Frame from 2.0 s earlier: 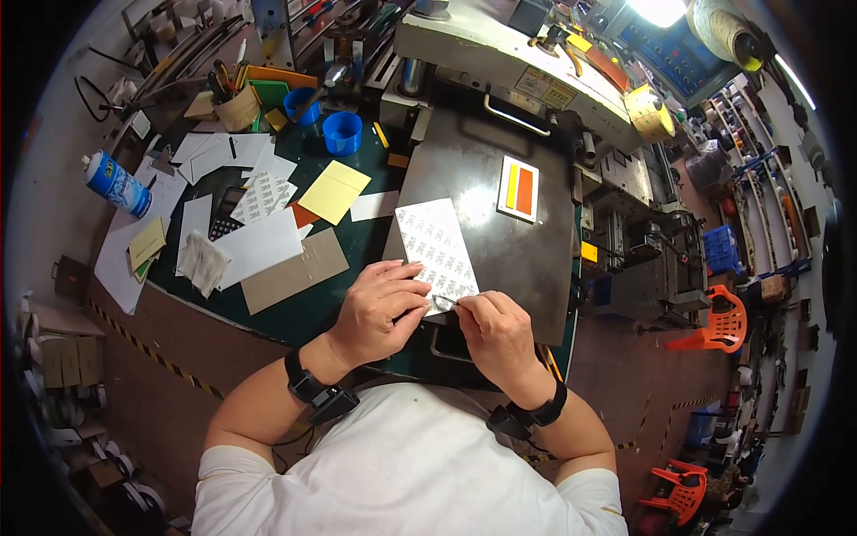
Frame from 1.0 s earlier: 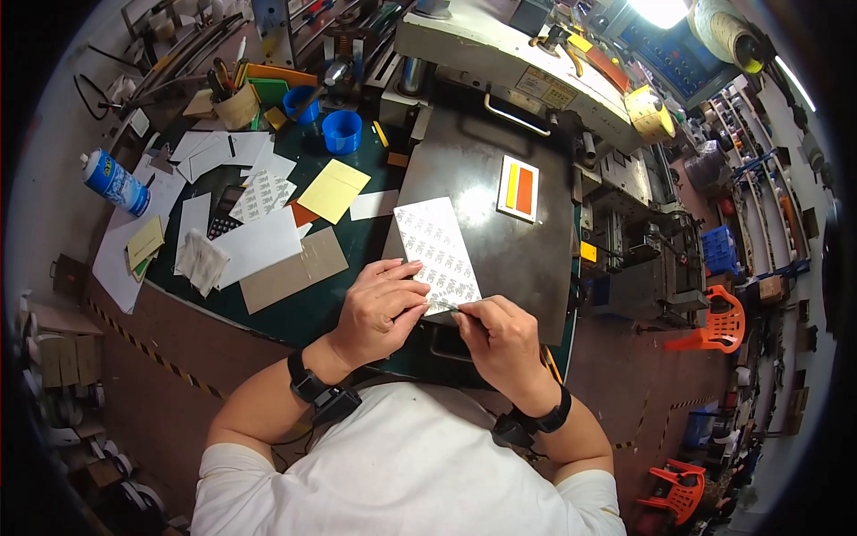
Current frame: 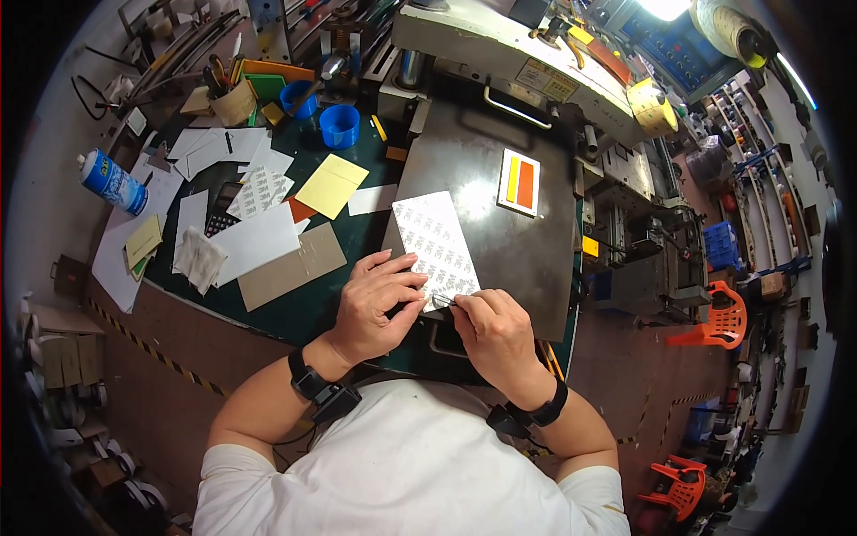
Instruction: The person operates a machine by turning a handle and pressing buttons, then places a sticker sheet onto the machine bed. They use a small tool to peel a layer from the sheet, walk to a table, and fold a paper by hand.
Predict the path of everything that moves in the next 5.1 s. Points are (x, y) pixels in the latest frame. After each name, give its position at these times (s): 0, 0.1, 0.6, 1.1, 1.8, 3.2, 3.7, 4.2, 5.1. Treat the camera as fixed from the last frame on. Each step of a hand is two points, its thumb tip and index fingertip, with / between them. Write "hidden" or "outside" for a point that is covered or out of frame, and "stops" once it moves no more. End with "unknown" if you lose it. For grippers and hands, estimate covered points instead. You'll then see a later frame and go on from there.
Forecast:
metal tweezers: (454, 303) (454, 303) (453, 302) (455, 299) (459, 305) (451, 301) (456, 298) (449, 302) (436, 326)
right hand: (457, 310)/(460, 302) (457, 309)/(460, 302) (457, 309)/(459, 301) (459, 305)/(461, 301) (455, 312)/(461, 305) (455, 308)/(457, 303) (459, 305)/(463, 300) (453, 308)/(454, 301) (437, 334)/(442, 326)

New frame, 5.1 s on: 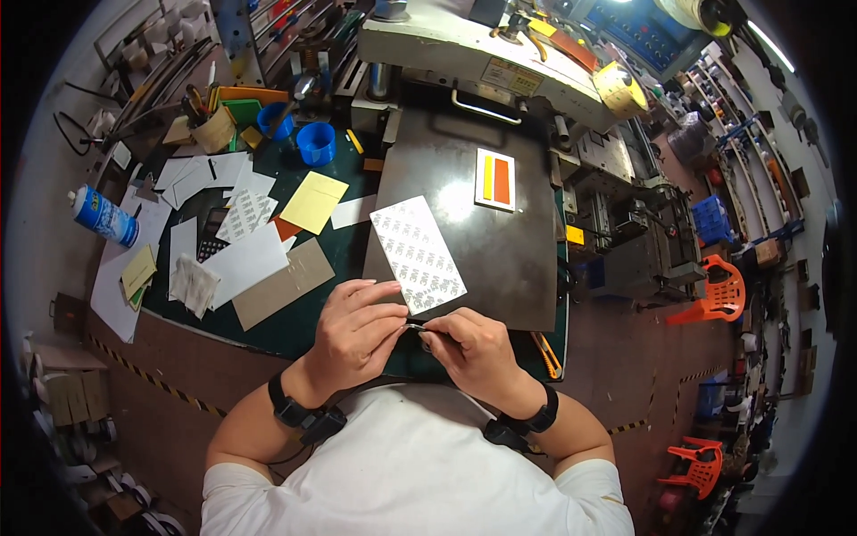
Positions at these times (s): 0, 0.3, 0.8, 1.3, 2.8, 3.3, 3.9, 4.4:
metal tweezers: (426, 328) (454, 369) (481, 364) (505, 359) stops
left hand: (399, 325)/(400, 321) (361, 319)/(361, 318) (383, 353)/(386, 353) (470, 434)/(466, 432) (461, 442)/(453, 440) (443, 369)/(435, 369) (360, 202)/(348, 200) (377, 212)/(381, 215)
right hand: (428, 336)/(432, 328) (454, 373)/(458, 362) (501, 363)/(505, 348) (463, 442)/(463, 424) outside outside (538, 490)/(537, 493) (512, 376)/(517, 369)

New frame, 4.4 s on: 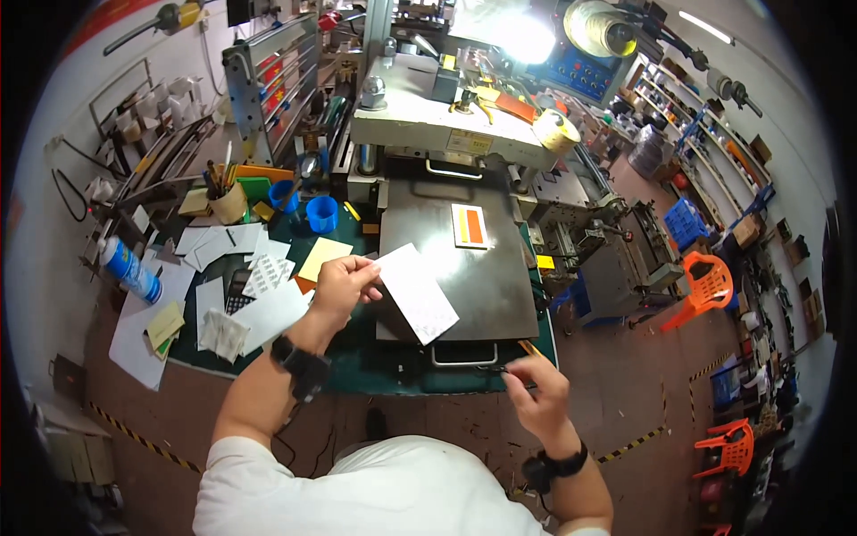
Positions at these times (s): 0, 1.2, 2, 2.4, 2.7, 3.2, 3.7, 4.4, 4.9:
white printed sticker sheet: (416, 292) (470, 260) (457, 309) (461, 304) (467, 303) (475, 306) (467, 305) (454, 308) (457, 310)
left hand: (376, 265)/(379, 267) (472, 281)/(468, 281) (440, 285)/(445, 275) (433, 338)/(423, 305) (454, 352)/(433, 301) (444, 348)/(437, 297) (469, 338)/(477, 320) (477, 334)/(483, 329) (480, 337)/(484, 332)
right hand: (509, 375)/(511, 368) (476, 277)/(457, 269) (475, 294)/(465, 291) (482, 298)/(479, 290) (493, 303)/(493, 293) (499, 312)/(502, 294) (499, 325)/(501, 300) (493, 324)/(482, 312) (493, 328)/(485, 314)

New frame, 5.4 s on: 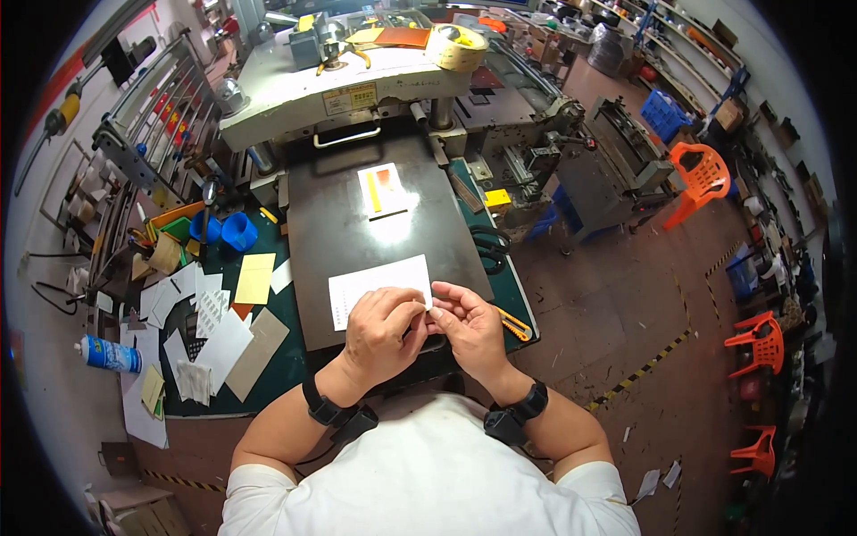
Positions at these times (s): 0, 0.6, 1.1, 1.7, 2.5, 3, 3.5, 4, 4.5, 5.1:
white printed sticker sheet: (380, 291) (444, 309) (646, 389) (649, 419) (703, 320) (730, 306) (742, 293) (755, 265) (760, 254) (770, 247)
left hand: (420, 317)/(421, 311) (460, 342)/(468, 339) (632, 412)/(641, 411) (648, 415)/(647, 413) (702, 320)/(698, 320) (730, 306)/(727, 307) (741, 293)/(737, 293) (755, 264)/(752, 264) (759, 251)/(757, 251) (769, 245)/(769, 248)
right hand: (434, 307)/(430, 284) (470, 336)/(481, 307) (628, 417)/(649, 397) (654, 424)/(664, 416) (707, 322)/(702, 321) (731, 310)/(725, 306) (741, 296)/(736, 293) (756, 267)/(753, 269) (761, 257)/(761, 259) (770, 251)/(771, 252)

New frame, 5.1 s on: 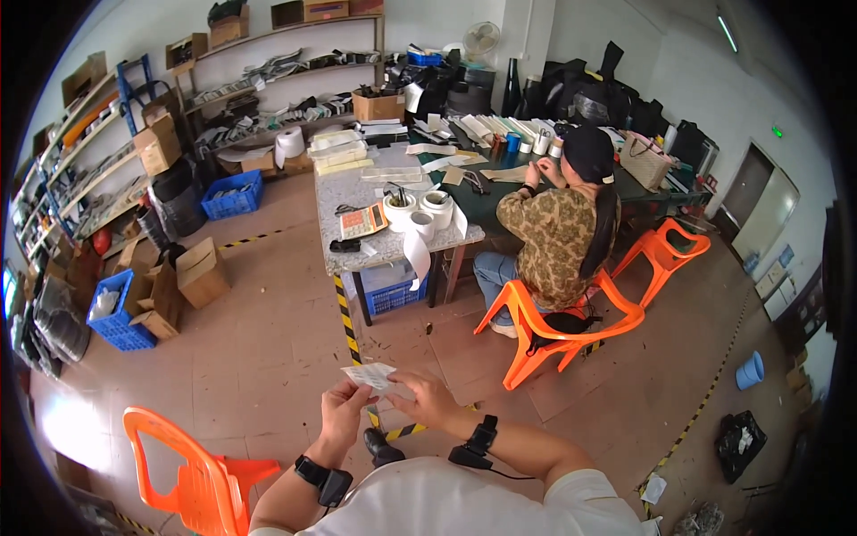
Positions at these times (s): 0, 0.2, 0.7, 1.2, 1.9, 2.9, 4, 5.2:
white printed sticker sheet: (371, 378) (353, 328) (345, 289) (351, 272) (352, 260) (322, 269) (329, 257) (328, 271)
left hand: (366, 386)/(373, 382) (351, 337)/(358, 334) (343, 304)/(347, 301) (339, 276)/(345, 258) (342, 266)/(348, 254) (308, 267)/(318, 268) (323, 263)/(334, 263) (324, 277)/(327, 271)
right hand: (389, 398)/(390, 378) (368, 345)/(374, 324) (350, 294)/(350, 282) (358, 265)/(347, 256) (357, 252)/(351, 243) (334, 271)/(333, 246) (343, 277)/(346, 244) (334, 277)/(341, 284)

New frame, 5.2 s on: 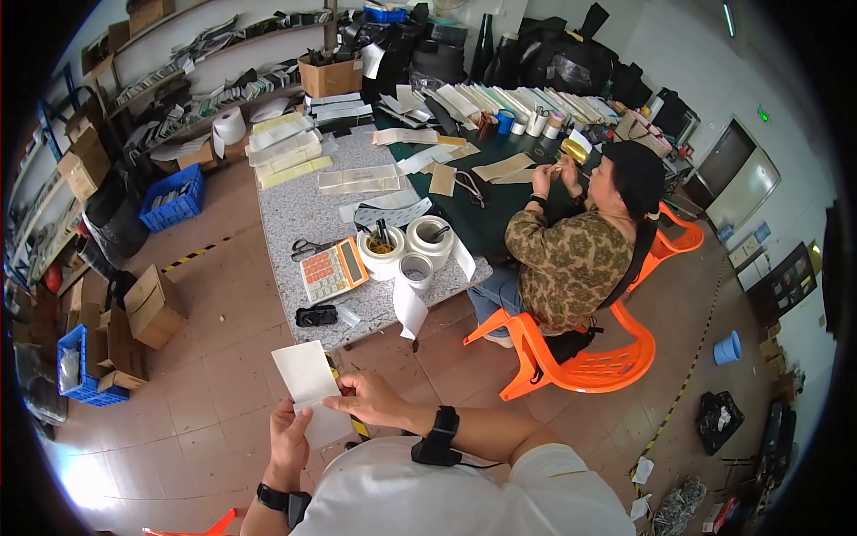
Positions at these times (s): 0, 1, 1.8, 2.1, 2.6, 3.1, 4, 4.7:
white printed sticker sheet: (312, 391) (311, 385) (319, 385) (323, 385) (329, 376) (330, 375) (321, 374) (324, 368)
left hand: (311, 408)/(311, 391) (304, 405)/(306, 397) (310, 404)/(311, 399) (315, 406)/(315, 396) (319, 400)/(322, 391) (320, 396)/(326, 382) (308, 389)/(315, 372) (312, 390)/(316, 372)
right hand: (323, 402)/(332, 400) (321, 410)/(325, 401) (328, 414)/(325, 402) (331, 411)/(329, 401) (338, 407)/(332, 396) (344, 401)/(344, 392) (339, 404)/(334, 389) (338, 390)/(344, 385)

